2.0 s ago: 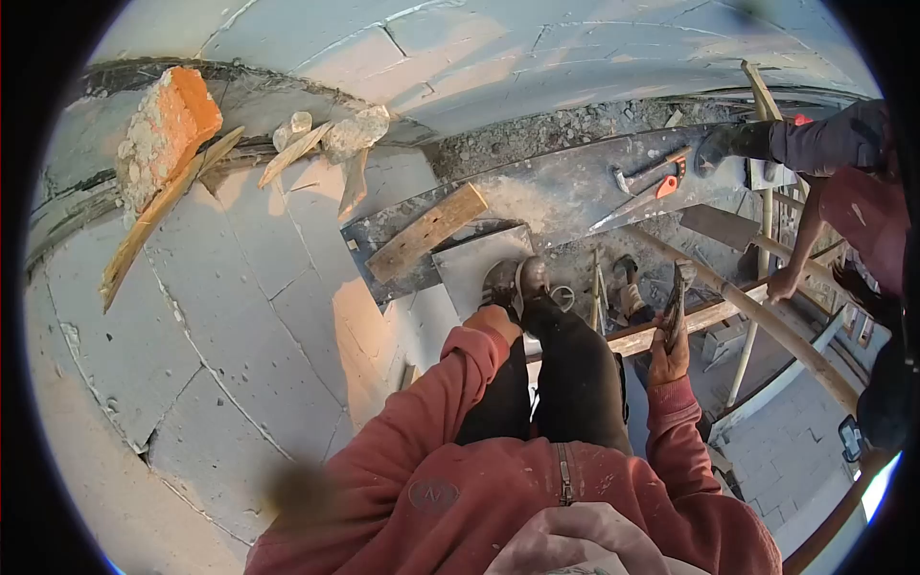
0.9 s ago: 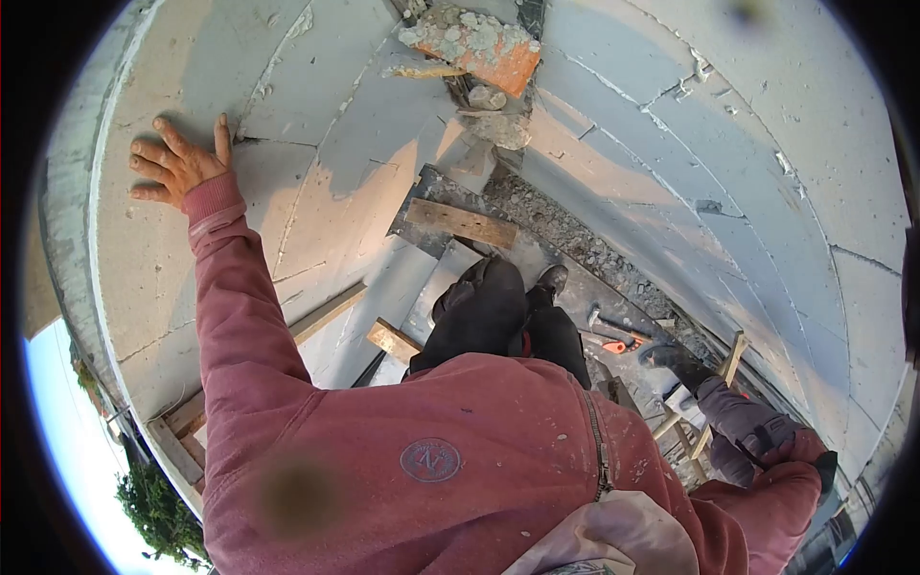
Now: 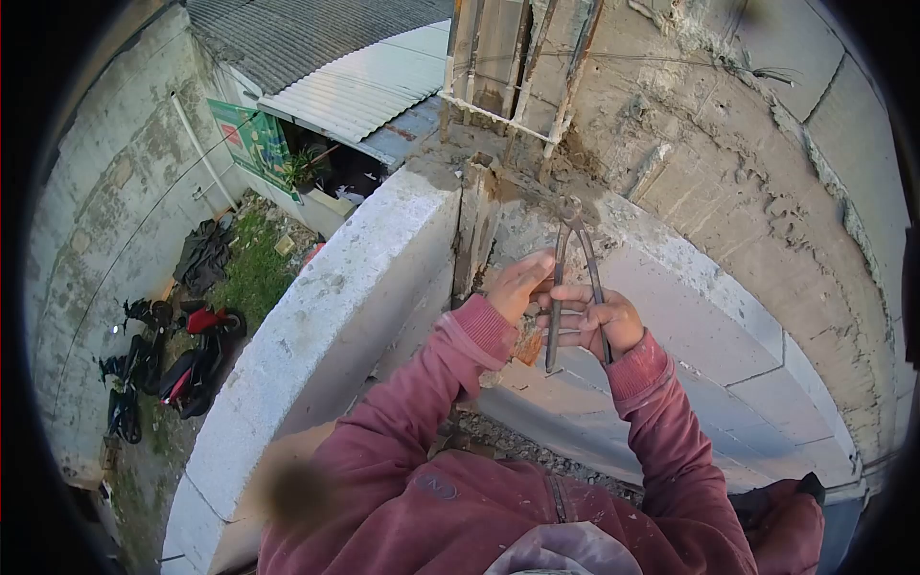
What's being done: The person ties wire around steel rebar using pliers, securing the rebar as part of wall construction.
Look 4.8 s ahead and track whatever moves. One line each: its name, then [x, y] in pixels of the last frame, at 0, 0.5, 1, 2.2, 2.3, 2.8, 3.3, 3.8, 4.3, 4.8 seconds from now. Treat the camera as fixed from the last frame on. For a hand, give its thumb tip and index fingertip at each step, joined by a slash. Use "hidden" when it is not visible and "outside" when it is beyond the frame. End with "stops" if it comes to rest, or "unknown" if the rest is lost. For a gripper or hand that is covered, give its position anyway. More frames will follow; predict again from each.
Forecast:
long-handled metal pincer pliers: [575, 276] [585, 207] [582, 200] [604, 199] [612, 197] [589, 194] [609, 179] [594, 195] [689, 231] [637, 416]
left hand: [549, 260]/[552, 253] [561, 176]/[583, 177] [556, 159]/[597, 158] [591, 148]/[600, 164] [609, 165]/[613, 177] [553, 237]/[550, 217] [545, 243]/[547, 227] [541, 212]/[536, 193] [560, 136]/[551, 106] [557, 130]/[560, 117]
right hand: [590, 322]/[556, 293] [625, 218]/[596, 208] [621, 210]/[599, 199] [634, 234]/[639, 222] [643, 230]/[649, 216] [599, 237]/[603, 247] [622, 172]/[585, 188] [622, 196]/[582, 182] [687, 303]/[672, 236] [623, 465]/[621, 425]

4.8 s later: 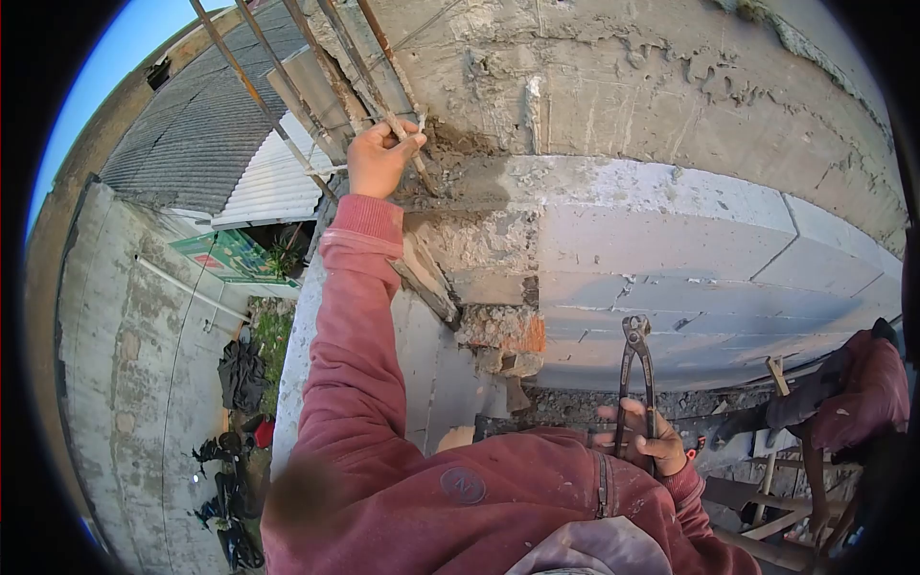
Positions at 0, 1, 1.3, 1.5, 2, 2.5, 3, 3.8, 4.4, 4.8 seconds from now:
long-handled metal pincer pliers: [637, 385] [668, 409] [652, 403] [643, 402] [642, 393] [686, 363] [608, 195] [484, 125] [485, 126] [484, 118]
left hand: [413, 139]/[410, 124] [399, 152]/[394, 147] [414, 170]/[409, 170] [411, 166]/[403, 162] [425, 160]/[403, 150] [425, 178]/[398, 152] [431, 182]/[399, 141] [427, 198]/[406, 146] stops
right hand: [638, 444]/[623, 400] [663, 470]/[655, 425] [654, 465]/[642, 420] [649, 461]/[632, 419] [660, 446]/[637, 410] [694, 410]/[683, 393] [640, 256]/[629, 222] [553, 134]/[521, 107] [561, 135]/[514, 115] [556, 110]/[510, 95]

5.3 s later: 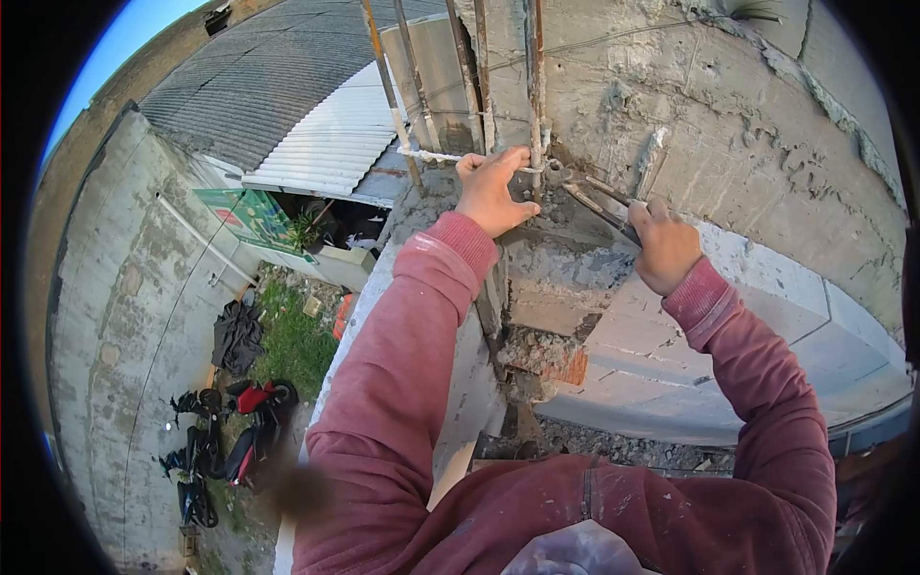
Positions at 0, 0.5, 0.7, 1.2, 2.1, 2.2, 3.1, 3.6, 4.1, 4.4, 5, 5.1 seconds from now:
long-handled metal pincer pliers: [602, 203] [609, 148] [618, 172] [564, 245] [614, 224] [614, 223] [599, 219] [602, 217] [617, 184] [622, 204] [563, 256] [556, 257]
left hand: [531, 213]/[533, 156] [529, 214]/[534, 155] [528, 212]/[534, 155] [527, 208]/[535, 154] [529, 209]/[533, 151] [536, 215]/[528, 153] [582, 219]/[590, 227] [594, 178]/[611, 197] [586, 314]/[581, 285] [538, 343]/[538, 315] [481, 391]/[487, 361] [503, 370]/[501, 342]
right hand: [648, 246]/[640, 219] [671, 137]/[664, 134] [681, 192]/[677, 197] [575, 307]/[576, 302] [676, 264]/[638, 249] [676, 260]/[637, 244] [669, 211]/[637, 206] [651, 307]/[664, 220] [668, 237]/[667, 207] [671, 279]/[670, 247] [540, 336]/[559, 315] [524, 329]/[543, 312]

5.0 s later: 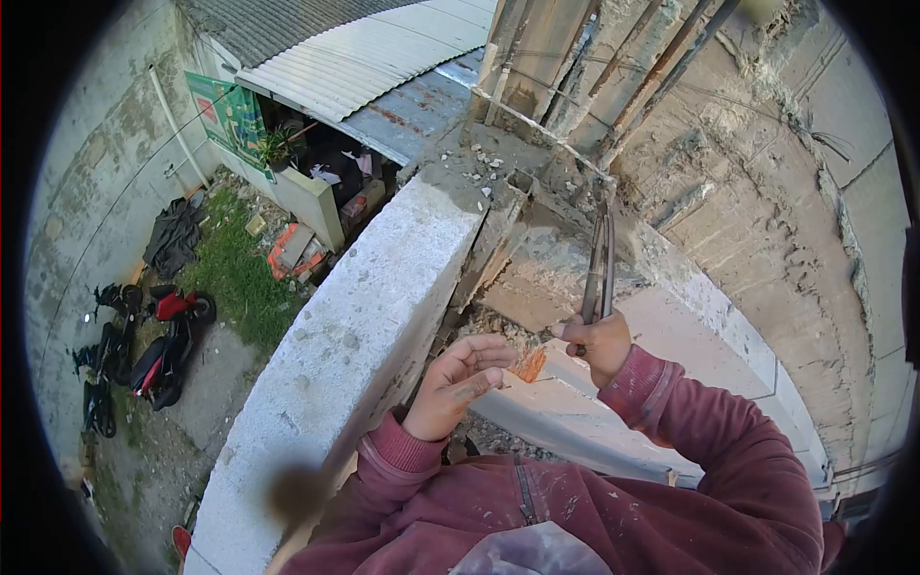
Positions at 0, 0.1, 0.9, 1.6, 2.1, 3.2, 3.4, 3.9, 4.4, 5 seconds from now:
long-handled metal pincer pliers: [601, 259] [587, 257] [597, 254] [668, 257] [678, 230] [600, 272] [621, 439] [633, 457] [599, 339] [515, 215]
left hand: [497, 371]/[503, 340] [519, 354]/[519, 324] [496, 364]/[496, 342] [646, 221]/[683, 227] [676, 178]/[682, 212] [523, 307]/[510, 266] [577, 264]/[553, 205] [596, 170]/[557, 134] [519, 150]/[507, 153] [536, 167]/[535, 161]
right hand: [556, 328]/[575, 313] [535, 316]/[554, 304] [566, 316]/[568, 304] [699, 307]/[660, 311] [721, 276]/[728, 262] [581, 307]/[575, 321] [611, 476]/[608, 479] [620, 486]/[629, 458] [617, 369]/[579, 316] [568, 208]/[512, 168]

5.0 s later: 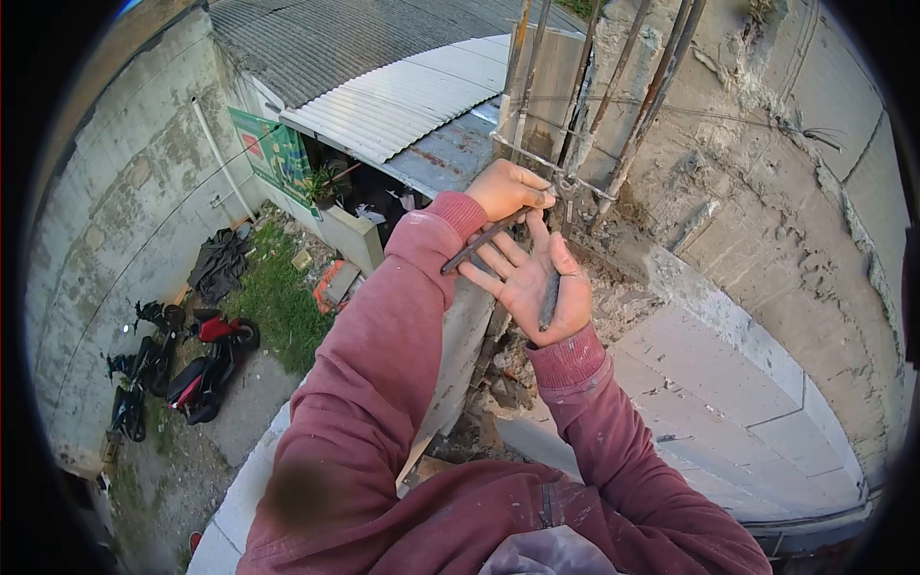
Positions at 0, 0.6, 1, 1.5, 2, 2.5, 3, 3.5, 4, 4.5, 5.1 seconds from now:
long-handled metal pincer pliers: [529, 241] [572, 256] [588, 255] [606, 232] [591, 256] [640, 362] [668, 429] [670, 433] [673, 433] [662, 443] [642, 424]
left hand: [548, 200]/[549, 195] [579, 208]/[566, 224] [591, 229]/[591, 254] [549, 195]/[553, 153] [551, 200]/[562, 160] [591, 165]/[579, 157] [568, 159]/[567, 154] [581, 214]/[586, 215] [571, 202]/[567, 206] [566, 203]/[544, 207] [570, 207]/[559, 209]
right hand: [565, 230]/[522, 201] [566, 262]/[559, 276] [587, 268]/[574, 285] [638, 235]/[615, 240] [601, 292]/[562, 243] [639, 433]/[633, 342] [656, 489]/[663, 414] [658, 490]/[668, 419] [664, 480]/[670, 422] [651, 491]/[658, 431] [635, 475]/[638, 413]

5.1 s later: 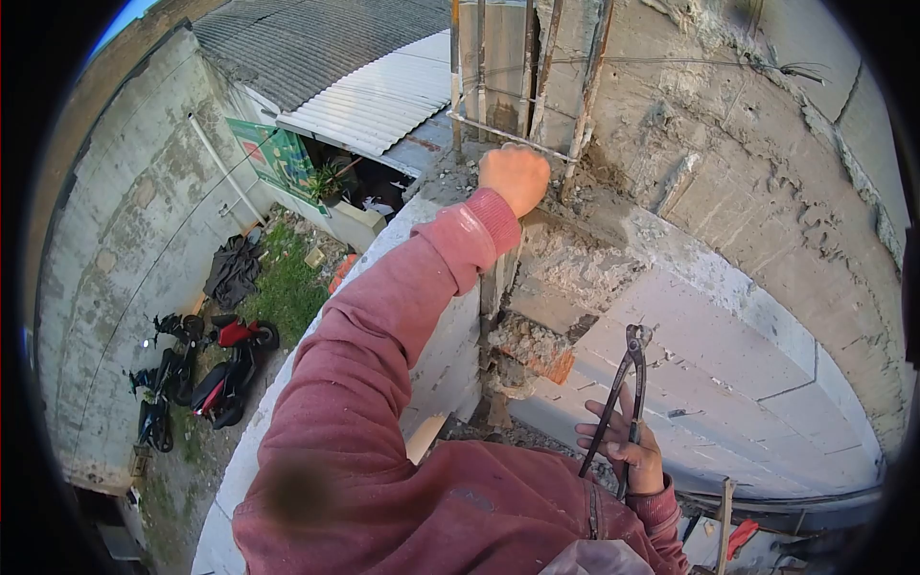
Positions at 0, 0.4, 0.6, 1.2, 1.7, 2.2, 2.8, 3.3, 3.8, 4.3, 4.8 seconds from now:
long-handled metal pincer pliers: [624, 398] [640, 414] [645, 384] [652, 129] [627, 171] [660, 117] [632, 178] [637, 186] [638, 190] [637, 190] [584, 225]
left hand: [532, 174]/[521, 178] [549, 415]/[547, 377] [532, 203]/[508, 161] [530, 184]/[511, 117] [532, 182]/[513, 118] [532, 183]/[512, 122] [533, 178]/[498, 106] [518, 149]/[495, 136] [441, 129]/[448, 121] [457, 129]/[460, 122] [453, 127]/[460, 124]
right hand: [615, 454]/[622, 387] [629, 447]/[636, 403] [636, 424]/[646, 388] [668, 184]/[673, 173] [666, 191]/[677, 181] [680, 188]/[687, 166] [676, 222]/[676, 204] [675, 222]/[676, 205] [670, 221]/[671, 200] [677, 226]/[676, 209] [567, 282]/[570, 269]

